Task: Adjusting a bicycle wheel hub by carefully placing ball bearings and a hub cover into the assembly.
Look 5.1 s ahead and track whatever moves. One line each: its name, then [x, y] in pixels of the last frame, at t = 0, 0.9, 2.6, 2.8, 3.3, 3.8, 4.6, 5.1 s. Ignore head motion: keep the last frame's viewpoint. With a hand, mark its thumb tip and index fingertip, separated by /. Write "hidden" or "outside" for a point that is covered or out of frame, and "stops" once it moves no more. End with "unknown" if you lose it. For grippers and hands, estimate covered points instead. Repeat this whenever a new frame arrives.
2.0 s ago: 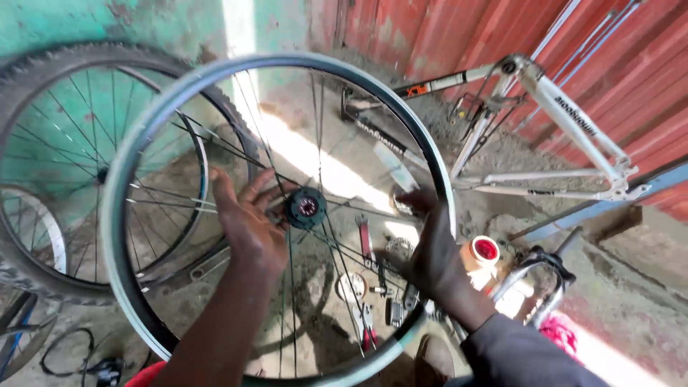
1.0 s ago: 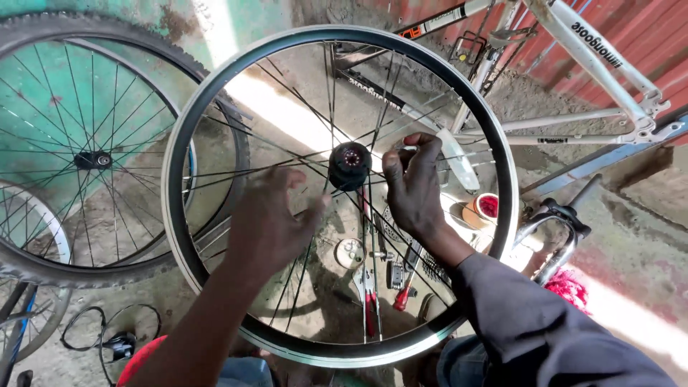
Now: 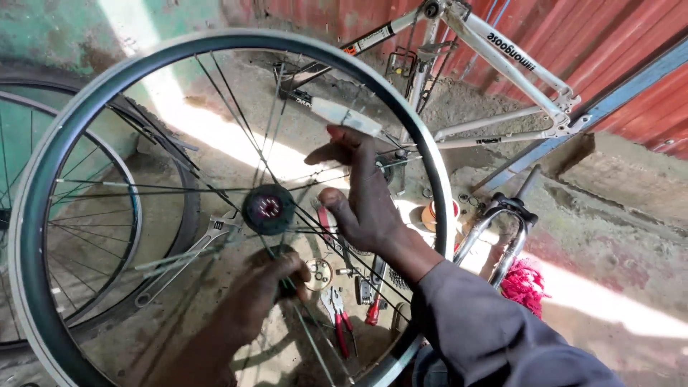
bicycle wheel without tire, red-greased hub: [265, 210] [205, 197] hidden [238, 162] [181, 149] [104, 169] [131, 165] [157, 158]
crimson rag: [523, 285] [523, 285] [524, 285] [548, 278] [426, 183] [320, 342] outside outside
red-handled pliers: [341, 320] [341, 320] [341, 320] [341, 320] [341, 320] [341, 320] [343, 310] [353, 336]
left hand: [296, 257]/[307, 281] [225, 247]/[203, 258] unknown
right hand: [328, 195]/[331, 134] [363, 230]/[360, 212] [541, 288]/[542, 283] [570, 269]/[570, 283] [431, 158]/[434, 147] [300, 355]/[301, 342] [339, 332]/[366, 309] [360, 366]/[371, 339]

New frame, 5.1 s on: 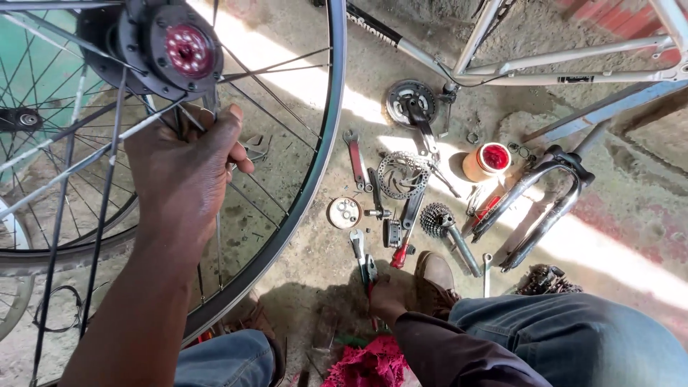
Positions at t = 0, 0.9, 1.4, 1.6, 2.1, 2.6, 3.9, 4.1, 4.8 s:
bicycle wheel without tire, red-greased hub: [156, 52] [187, 61] [225, 80] [251, 94] [283, 109] [183, 76] [274, 99] stops
red-handled pliers: [371, 282] [358, 338] [358, 338] [358, 338] [358, 338] [358, 338] hidden hidden hidden
left hand: [242, 111]/[238, 134] [250, 119]/[252, 161] [292, 144]/[282, 189] [306, 158]/[290, 190] [328, 169]/[319, 191] [239, 143]/[244, 170] [324, 179]/[322, 191] [326, 177]/[325, 194] [332, 168]/[323, 196]
right hand: [371, 307]/[385, 283] [414, 170]/[407, 177] [337, 138]/[348, 105] [327, 159]/[346, 99] [312, 196]/[336, 101] [341, 261]/[342, 263] [283, 166]/[250, 63] [291, 172]/[246, 80] [307, 230]/[280, 87]

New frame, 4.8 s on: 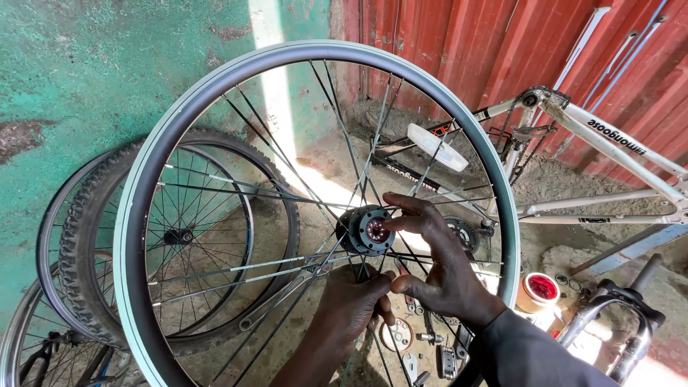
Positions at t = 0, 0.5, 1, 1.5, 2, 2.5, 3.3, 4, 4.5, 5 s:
bicycle wheel without tire, red-greased hub: [365, 230] [363, 228] [353, 224] [351, 223] [348, 221] [355, 225] [347, 232] [322, 219] [331, 214] [337, 218]
left hand: [398, 274]/[392, 293] [390, 271]/[391, 295] [385, 265]/[373, 286] [379, 267]/[363, 285] [374, 264]/[370, 287] [381, 268]/[369, 285] [377, 277]/[372, 289] [343, 259]/[346, 268] [356, 258]/[356, 266] [360, 257]/[361, 267]
right hand: [398, 287]/[382, 226] [385, 298]/[379, 222] [378, 292]/[372, 224] [361, 302]/[365, 232] [381, 298]/[370, 225] [381, 298]/[368, 227] [389, 288]/[367, 244] [427, 306]/[430, 287] outside outside

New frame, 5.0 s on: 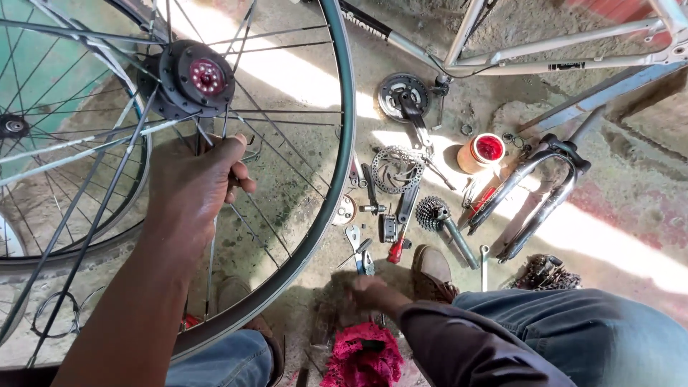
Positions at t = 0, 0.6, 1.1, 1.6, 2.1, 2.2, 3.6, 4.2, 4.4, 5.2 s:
bicycle wheel without tire, red-greased hub: [188, 80] [204, 83] [185, 90] [188, 89] [184, 96] [183, 87] [228, 45] [210, 44] [208, 58] [188, 79]
folding hex key multi-tool: [388, 228] [388, 228] [388, 227] [388, 226] [386, 226] [386, 220] [373, 132] [361, 129] [337, 134] [328, 148]
left hand: [245, 142]/[247, 157] [257, 144]/[254, 164] [233, 141]/[232, 158] [239, 140]/[237, 163] [233, 136]/[229, 164] [234, 135]/[230, 161] [282, 127]/[287, 154] [280, 87]/[300, 147] [269, 93]/[293, 144] [266, 105]/[264, 107]
right hand: [353, 314]/[351, 297] [368, 259]/[351, 243] [381, 228]/[393, 216] [393, 217]/[404, 222] [381, 224]/[402, 220] [378, 235]/[403, 220] [351, 127]/[359, 85] [330, 112]/[347, 97] [333, 130]/[325, 114] [302, 124]/[306, 127]

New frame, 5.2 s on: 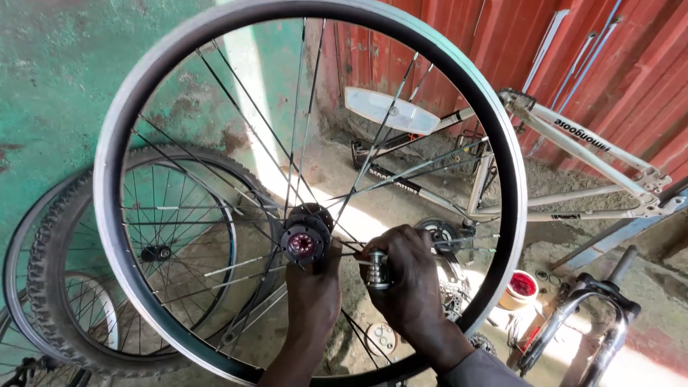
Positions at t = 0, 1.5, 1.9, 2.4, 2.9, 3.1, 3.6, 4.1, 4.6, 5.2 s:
bicycle wheel without tire, red-greased hub: [306, 234] [310, 219] [313, 220] [319, 220] [316, 219] [319, 219] [325, 223] [321, 222] [313, 218] [276, 227]
folding hex key multi-tool: [377, 271] [343, 289] [344, 295] [373, 301] [361, 276] [363, 271] [370, 270] [371, 267] [346, 286] [456, 245]
left hand: [341, 247]/[338, 247] [322, 258]/[321, 256] [328, 254]/[315, 251] [335, 241]/[316, 246] [334, 242]/[323, 240] [334, 241]/[323, 238] [318, 254]/[311, 250] [326, 240]/[315, 232] [327, 244]/[315, 234] [306, 254]/[293, 259]
right hand: [364, 258]/[366, 260] [332, 282]/[327, 239] [324, 291]/[319, 244] [370, 262]/[335, 233] [333, 276]/[333, 225] [335, 272]/[335, 220] [339, 269]/[332, 226] [342, 265]/[337, 233] [323, 291]/[323, 235] [432, 230]/[436, 230]

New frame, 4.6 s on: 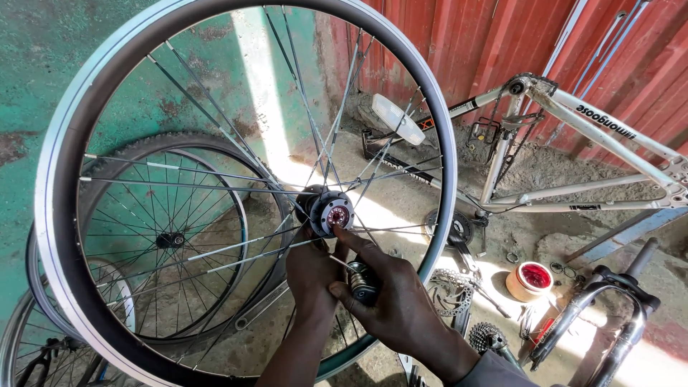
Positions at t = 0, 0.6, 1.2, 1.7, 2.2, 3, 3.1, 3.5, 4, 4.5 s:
bicycle wheel without tire, red-greased hub: [325, 210] [287, 218] [282, 224] [301, 223] [307, 217] [287, 207] [280, 206] [291, 217] [310, 217] [308, 219]
folding hex key multi-tool: [361, 282] [473, 241] [437, 367] [438, 369] stops
left hand: [339, 236]/[326, 225] [317, 245]/[305, 250] [310, 245]/[299, 256] [324, 250]/[311, 264] [333, 241]/[317, 255] [323, 224]/[309, 228] [309, 227]/[301, 225] [308, 225]/[297, 229] [338, 239]/[322, 234] [332, 247]/[315, 246]
right hand: [336, 284]/[336, 228] [447, 223]/[451, 222] [420, 359]/[446, 357] [419, 332]/[430, 333] [456, 202]/[457, 197] [349, 263]/[363, 219] [351, 256]/[359, 218] [394, 224]/[391, 213] outside outside

